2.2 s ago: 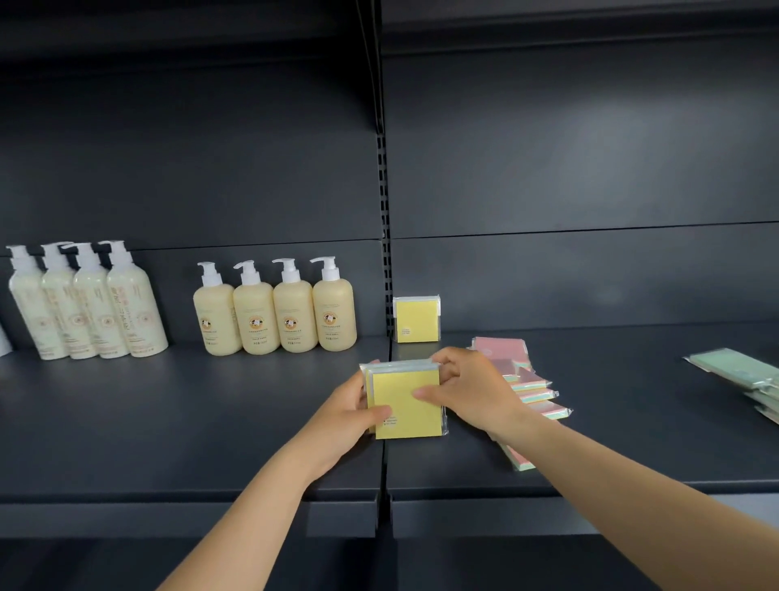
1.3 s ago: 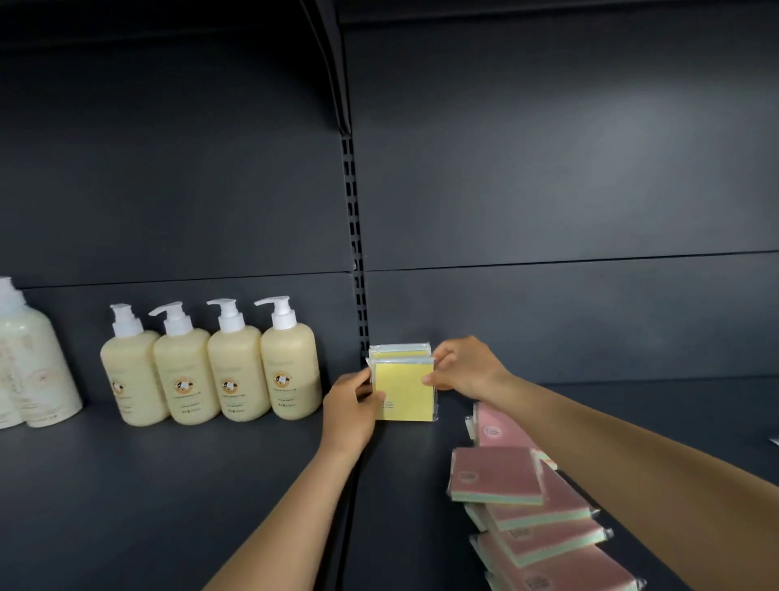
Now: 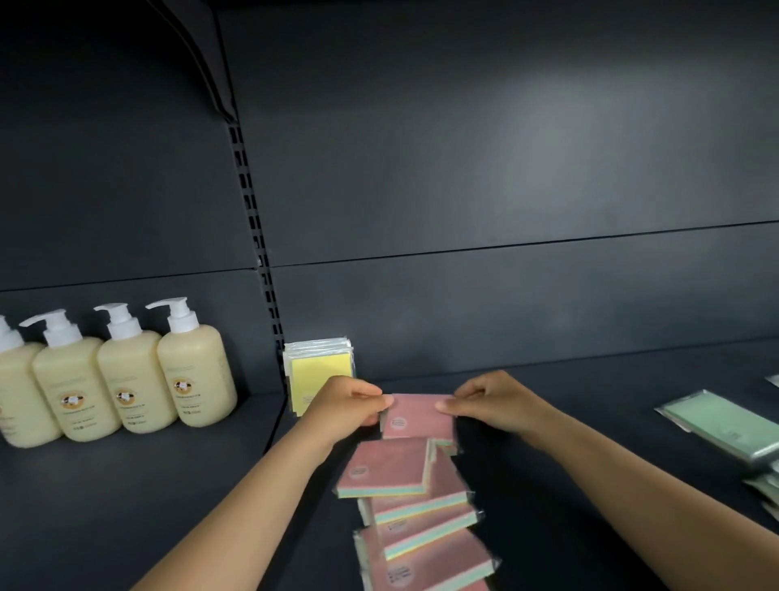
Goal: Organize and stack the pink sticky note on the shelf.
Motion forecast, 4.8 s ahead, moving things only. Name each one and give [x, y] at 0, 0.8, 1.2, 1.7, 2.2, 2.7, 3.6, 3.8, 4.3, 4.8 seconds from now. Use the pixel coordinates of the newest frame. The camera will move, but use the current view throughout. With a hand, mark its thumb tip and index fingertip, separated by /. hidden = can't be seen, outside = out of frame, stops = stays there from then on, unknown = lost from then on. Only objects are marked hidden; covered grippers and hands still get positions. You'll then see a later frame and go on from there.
pink sticky note pack: [417, 417] [477, 371] [478, 371] [484, 364] [461, 373] [440, 384] [416, 364] stops
pink sticky note pack: [441, 445] [421, 428] [422, 428] [414, 419] [409, 381] [431, 353] [409, 337] stops
pink sticky note pack: [386, 467] [386, 467] [386, 467] [386, 467] [386, 467] [386, 467] [386, 467] [386, 467] [386, 467] [397, 447]
left hand: [390, 399]/[386, 397] [420, 429]/[408, 400] [432, 434]/[416, 422] [419, 418]/[407, 400] [403, 362]/[401, 344] [423, 389]/[428, 363] [386, 365]/[388, 365] [388, 365]/[387, 368] [390, 362]/[386, 371] [393, 417]/[366, 396]
right hand: [433, 405]/[455, 414] [491, 361]/[485, 354] [490, 359]/[485, 351] [497, 354]/[492, 344] [475, 361]/[468, 349] [439, 372]/[455, 358] [426, 357]/[434, 355] [425, 357]/[434, 354] [426, 356]/[432, 352] [446, 375]/[457, 364]

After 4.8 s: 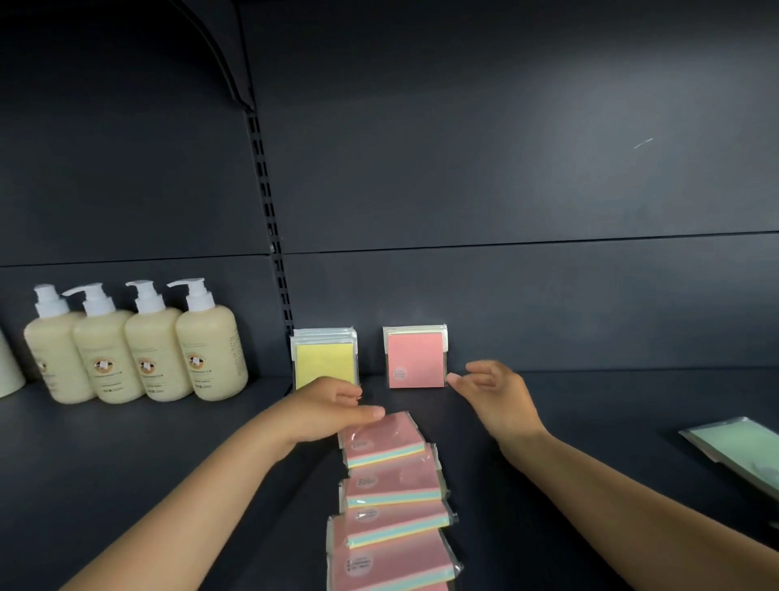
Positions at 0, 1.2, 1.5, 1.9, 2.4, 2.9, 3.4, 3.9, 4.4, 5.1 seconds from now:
pink sticky note pack: [381, 439] [340, 395] [361, 410] [358, 411] [398, 374] [413, 341] [413, 335] hidden hidden hidden
pink sticky note pack: [392, 480] [430, 436] [453, 388] [418, 409] [405, 404] [416, 370] stops
pink sticky note pack: [394, 520] [394, 520] [394, 520] [394, 520] [394, 520] [394, 520] [394, 520] [394, 520] [395, 510] [304, 426]
pink sticky note pack: [394, 559] [394, 559] [394, 559] [394, 559] [394, 559] [394, 559] [394, 559] [394, 559] [394, 559] [387, 541]
left hand: [386, 410]/[366, 387] [343, 388]/[345, 373] [362, 392]/[363, 377] [396, 411]/[393, 378] [393, 408]/[401, 380] [401, 376]/[400, 356] [405, 380]/[401, 361] [401, 397]/[393, 392] [401, 512]/[396, 497] [298, 410]/[299, 404]
right hand: [448, 374]/[463, 364] [447, 428]/[441, 414] [474, 382]/[471, 367] [436, 400]/[447, 393] [426, 399]/[430, 386] [437, 364]/[437, 354] [432, 370]/[431, 360] [444, 382]/[464, 362] [495, 432]/[485, 430] [374, 544]/[382, 481]

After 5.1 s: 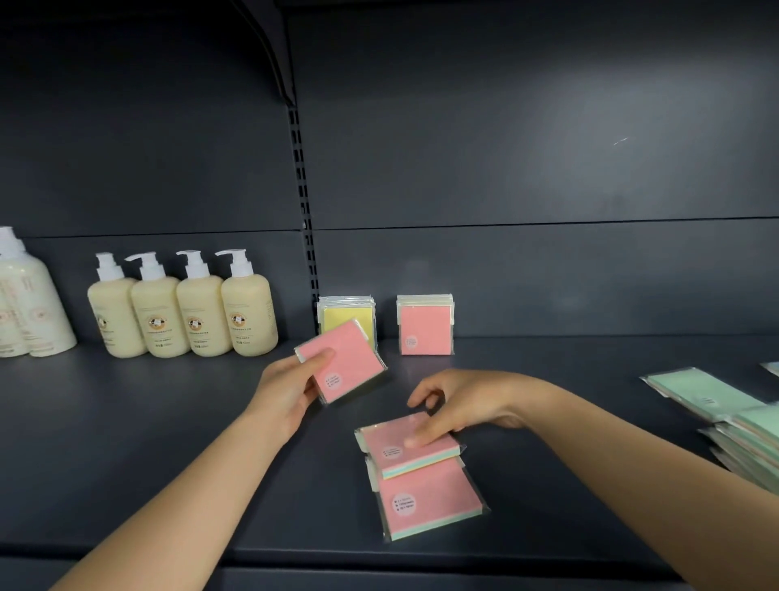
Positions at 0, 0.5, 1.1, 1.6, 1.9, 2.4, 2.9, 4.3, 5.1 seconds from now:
pink sticky note pack: [342, 361] [350, 362] [393, 357] [396, 352] [432, 315] [425, 309] hidden hidden hidden
pink sticky note pack: [409, 444] [437, 400] [436, 368] [430, 360] [432, 339] [426, 335] [426, 334] [425, 319] hidden
pink sticky note pack: [427, 497] [427, 497] [427, 497] [427, 497] [427, 497] [427, 497] [427, 497] [432, 361] [424, 339]
left hand: [332, 354]/[333, 350] [337, 353]/[341, 352] [418, 378]/[417, 341] [417, 369]/[416, 348] [418, 344]/[414, 332] [409, 344]/[415, 319] [417, 344]/[405, 349] [411, 358]/[413, 340] [409, 337]/[403, 322]
right hand: [401, 440]/[402, 407] [438, 398]/[427, 379] [436, 362]/[449, 352] [445, 355]/[445, 346] [448, 337]/[450, 330] [439, 335]/[439, 314] [445, 339]/[465, 315] [452, 356]/[454, 344] [440, 343]/[443, 324]

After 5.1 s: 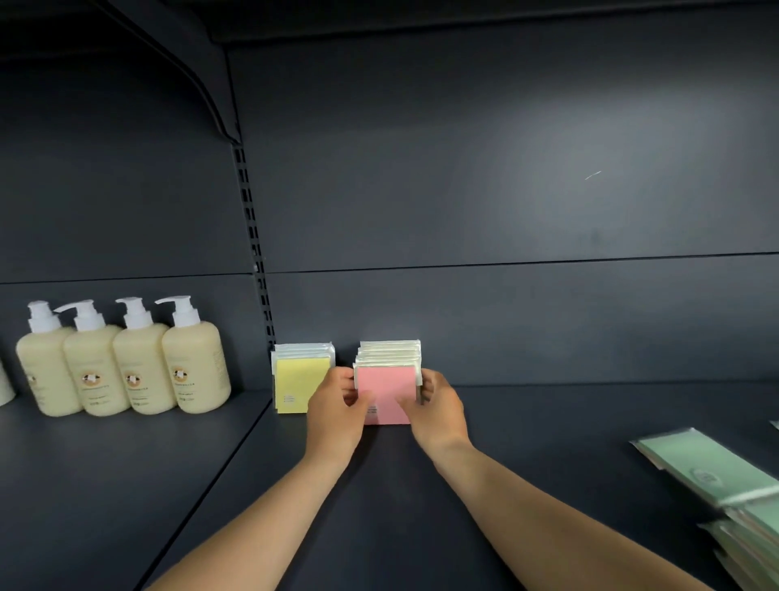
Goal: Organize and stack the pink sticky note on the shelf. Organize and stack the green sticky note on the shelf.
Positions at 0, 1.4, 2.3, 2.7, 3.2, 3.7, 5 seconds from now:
green sticky note pack: outside outside [710, 456] [636, 478] [653, 473] [596, 463] [470, 345]
green sticky note pack: hidden outside outside outside outside [708, 492] [473, 369]
left hand: [369, 391]/[361, 375] outside [710, 452]/[703, 441] [631, 454]/[637, 463] [649, 447]/[662, 459] [680, 472]/[663, 444] [449, 367]/[437, 347]
right hand: [405, 398]/[410, 374] outside outside outside/[775, 504] outside [696, 453]/[686, 420] [490, 366]/[490, 349]

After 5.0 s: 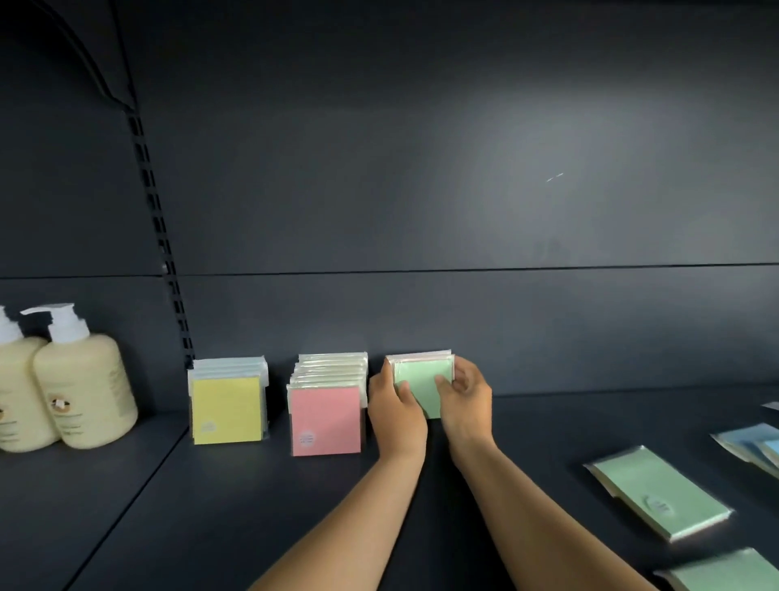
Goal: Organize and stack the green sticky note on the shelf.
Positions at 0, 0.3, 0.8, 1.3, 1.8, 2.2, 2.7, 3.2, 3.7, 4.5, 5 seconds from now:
green sticky note pack: [724, 575] [724, 575] [724, 575] [724, 575] [724, 575] [724, 575] [720, 585] [525, 469] [497, 441] [505, 446] [472, 439]
green sticky note pack: [658, 491] [658, 491] [658, 491] [658, 491] [658, 491] [658, 491] [658, 491] [662, 495] [673, 493] [588, 464] [535, 446]
left hand: [396, 383]/[385, 359] [394, 384]/[388, 364] [396, 380]/[392, 365] [429, 376]/[400, 362] [597, 560]/[538, 463] outside/[678, 580] outside [548, 507]/[527, 458] [507, 454]/[497, 423] [552, 471]/[545, 426] [511, 459]/[515, 419]
right hand: [441, 381]/[441, 362] [440, 376]/[440, 365] [440, 373]/[443, 364] [485, 379]/[498, 353] [726, 573]/[684, 470] outside outside/[772, 488] [688, 518]/[651, 463] [675, 495]/[655, 464] [605, 455]/[617, 415] outside

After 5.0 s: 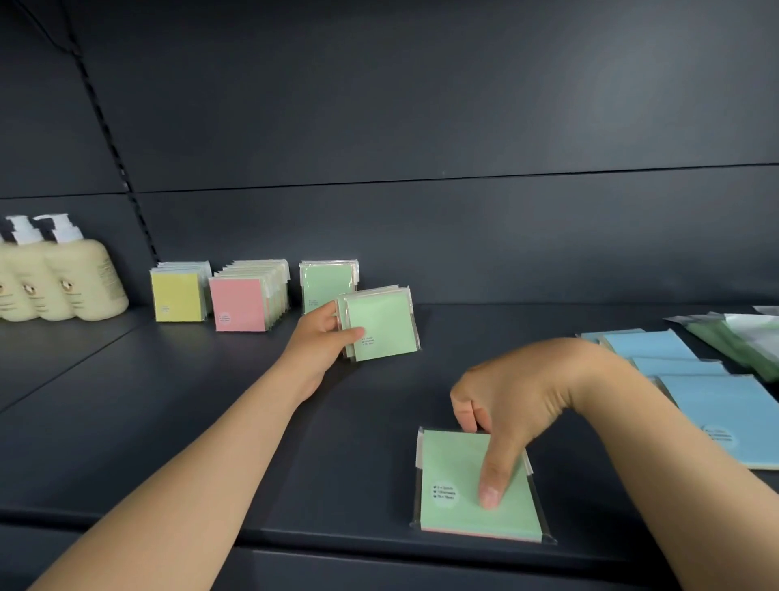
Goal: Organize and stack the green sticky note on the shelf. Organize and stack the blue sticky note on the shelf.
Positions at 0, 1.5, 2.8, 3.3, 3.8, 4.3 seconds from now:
green sticky note pack: [346, 323] [410, 294] hidden hidden hidden hidden
green sticky note pack: [382, 324] [410, 299] hidden hidden hidden hidden
green sticky note pack: [477, 485] [411, 339] [331, 296] stops
blue sticky note pack: [728, 418] [728, 418] [728, 418] [728, 418] [704, 409] [672, 400]
left hand: [363, 334]/[368, 302] [391, 346]/[403, 301] [324, 277]/[314, 242] [536, 319]/[502, 270] [769, 436]/[675, 351] [712, 427]/[669, 376]
right hand: [469, 435]/[472, 432] [407, 342]/[423, 310] [375, 287]/[390, 265] [689, 353]/[668, 291] outside outside/[770, 332]

